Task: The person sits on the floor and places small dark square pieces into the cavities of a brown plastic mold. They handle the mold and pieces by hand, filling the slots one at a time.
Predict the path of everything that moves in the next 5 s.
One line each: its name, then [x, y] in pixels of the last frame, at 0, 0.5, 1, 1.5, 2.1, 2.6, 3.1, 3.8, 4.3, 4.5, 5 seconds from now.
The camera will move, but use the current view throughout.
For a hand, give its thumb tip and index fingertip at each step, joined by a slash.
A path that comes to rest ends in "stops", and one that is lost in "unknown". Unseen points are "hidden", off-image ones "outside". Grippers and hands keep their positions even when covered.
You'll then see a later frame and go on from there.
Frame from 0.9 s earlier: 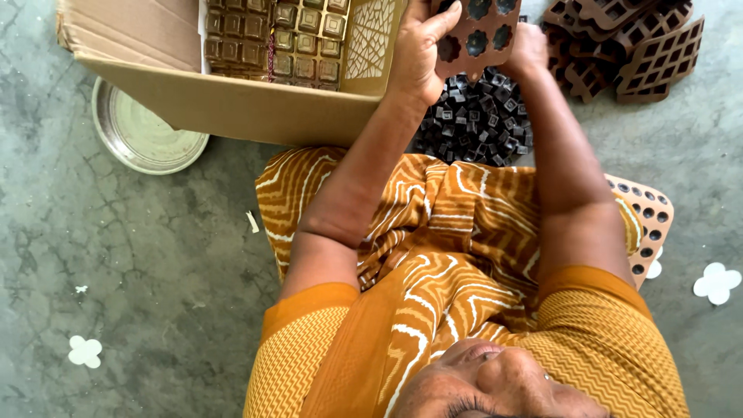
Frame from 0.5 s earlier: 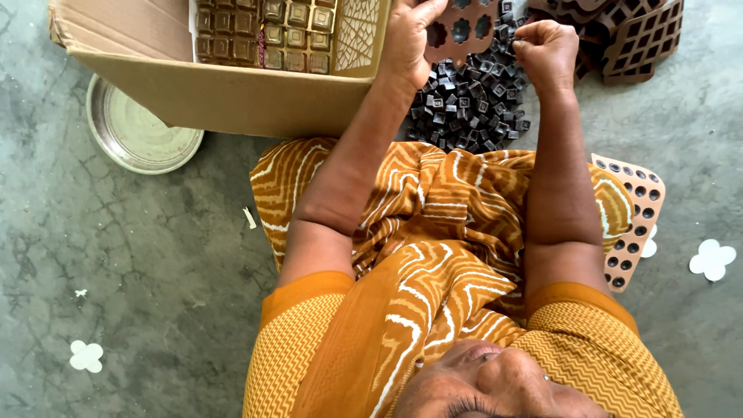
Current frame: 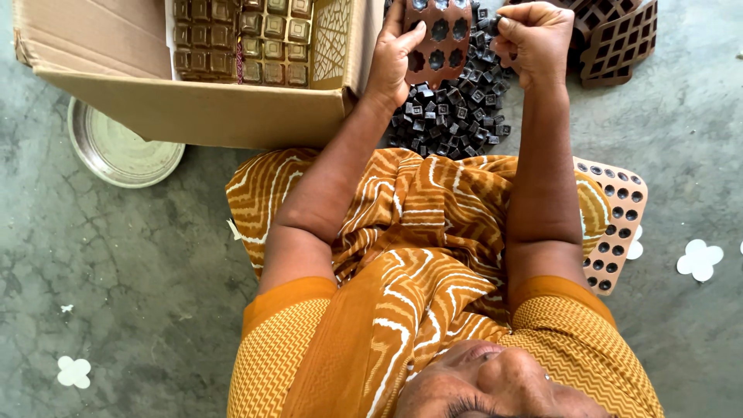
brown mold with flower-shaped cavities: [437, 37] [444, 31] [445, 26] [446, 31] [433, 53] [432, 55] [433, 53] [434, 52] [433, 52] [432, 53] [445, 50]
small dark piece: [491, 26] [440, 57] hidden hidden hidden hidden hidden hidden hidden hidden hidden
pile of small dark square pieces: [455, 114] [455, 114] [455, 114] [455, 114] [455, 114] [464, 108] [468, 104] [455, 113] [454, 106] [465, 98] [468, 103]
left hand: [423, 26]/outside [423, 25]/outside [423, 28]/outside [429, 35]/[430, 6] [412, 32]/[416, 19] [406, 34]/[411, 25] [407, 34]/[411, 24] [407, 32]/[414, 20] [408, 30]/[411, 19] [408, 31]/[410, 26] [420, 26]/[423, 15]
right hand: [496, 17]/[498, 13] [443, 52]/[444, 44] [430, 58]/[432, 54] [427, 63]/[438, 63] [479, 46]/[486, 41] [410, 140]/[398, 116] [410, 127]/[393, 123] [430, 116]/[420, 117] [399, 147]/[385, 136] [430, 124]/[402, 117] [429, 173]/[420, 176]

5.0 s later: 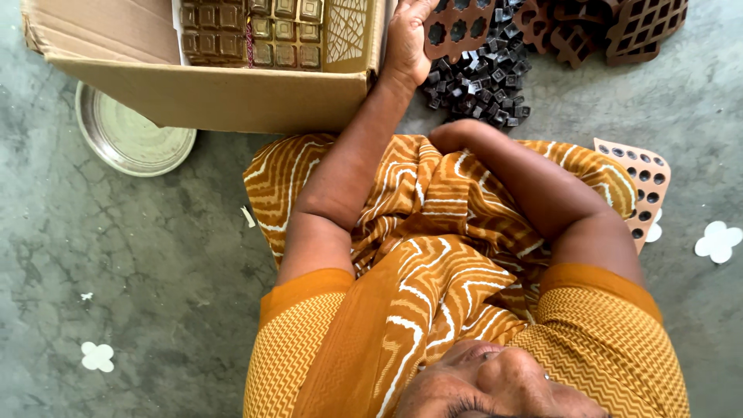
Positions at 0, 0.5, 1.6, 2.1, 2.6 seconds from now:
right hand: [436, 157]/[426, 159] [454, 140]/[444, 139] [485, 145]/[468, 146] [478, 109]/[443, 98] [376, 133]/[376, 126]

